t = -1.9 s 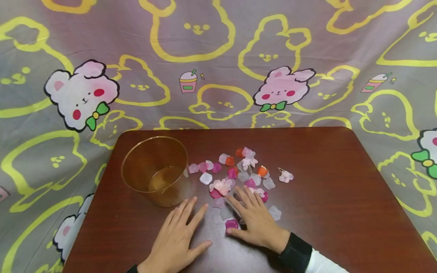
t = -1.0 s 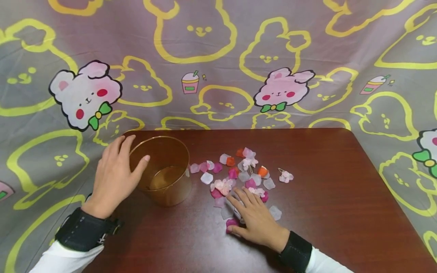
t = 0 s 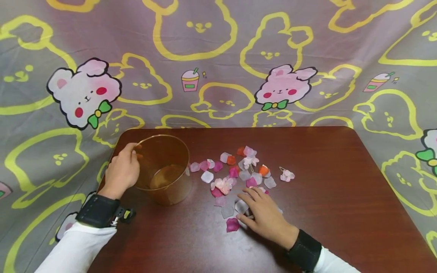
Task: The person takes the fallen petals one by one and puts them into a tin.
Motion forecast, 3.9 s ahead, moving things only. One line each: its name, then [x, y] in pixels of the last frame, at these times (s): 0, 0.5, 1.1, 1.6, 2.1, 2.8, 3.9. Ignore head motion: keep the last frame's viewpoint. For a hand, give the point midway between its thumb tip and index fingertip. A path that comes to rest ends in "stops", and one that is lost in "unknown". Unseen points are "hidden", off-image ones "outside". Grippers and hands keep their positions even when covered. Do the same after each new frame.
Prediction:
white fabric petal: [270, 183] [270, 183] [270, 183] [270, 182] [271, 184] [258, 178] [211, 172]
right hand: [227, 203] [239, 195] [254, 184] [259, 185] [258, 186] [245, 180] [203, 179]

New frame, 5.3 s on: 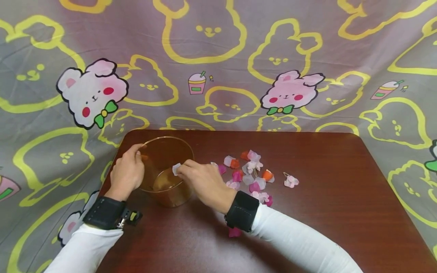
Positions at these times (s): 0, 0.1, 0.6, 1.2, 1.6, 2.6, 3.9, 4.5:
white fabric petal: [177, 169] [176, 168] [169, 194] stops
right hand: [170, 174] [170, 173] [173, 174] [187, 180] [193, 190] [210, 197] [217, 211] [218, 209]

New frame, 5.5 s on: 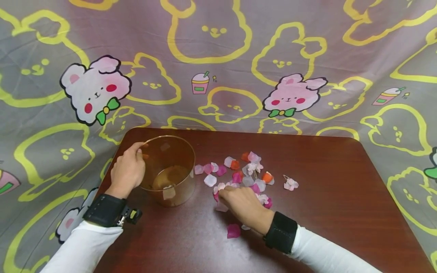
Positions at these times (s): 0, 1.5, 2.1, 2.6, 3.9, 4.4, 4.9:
white fabric petal: [221, 206] [190, 180] [182, 175] [177, 170] stops
right hand: [213, 199] [181, 179] [174, 174] [170, 167] [186, 170] [202, 172] [221, 172]

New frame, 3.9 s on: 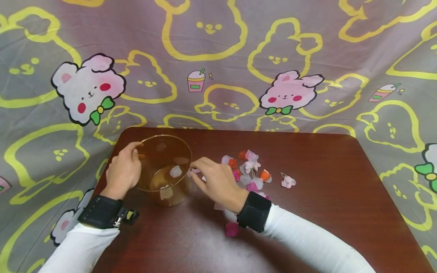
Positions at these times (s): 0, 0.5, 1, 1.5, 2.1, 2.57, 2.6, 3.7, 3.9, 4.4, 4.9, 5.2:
pale pink blossom with stem: [288, 181] [288, 181] [288, 181] [288, 181] hidden hidden hidden [283, 177] [280, 176] [269, 173] [254, 170] [239, 168]
right hand: [182, 170] [199, 172] [219, 171] [238, 167] [257, 163] [270, 170] [270, 171] [272, 174] [268, 172] [255, 167] [240, 167] [226, 166]

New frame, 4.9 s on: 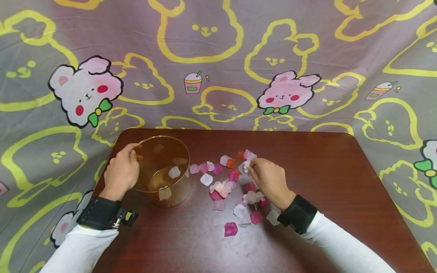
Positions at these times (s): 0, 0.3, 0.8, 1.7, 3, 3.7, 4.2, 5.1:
pale pink blossom with stem: [251, 171] [237, 168] [216, 169] [186, 171] hidden [177, 194] stops
right hand: [238, 167] [224, 167] [205, 168] [178, 166] [156, 167] [163, 161] [179, 152] [213, 158]

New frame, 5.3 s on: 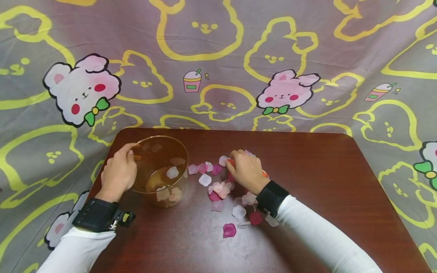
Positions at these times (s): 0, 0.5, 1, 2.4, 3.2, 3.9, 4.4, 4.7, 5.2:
pale pink blossom with stem: hidden hidden [250, 163] [249, 160] [247, 157] [236, 153] [231, 151] [227, 149] [214, 149]
right hand: [219, 159] [233, 157] [241, 161] [244, 166] [241, 160] [232, 157] [228, 155] [223, 154] [212, 153]

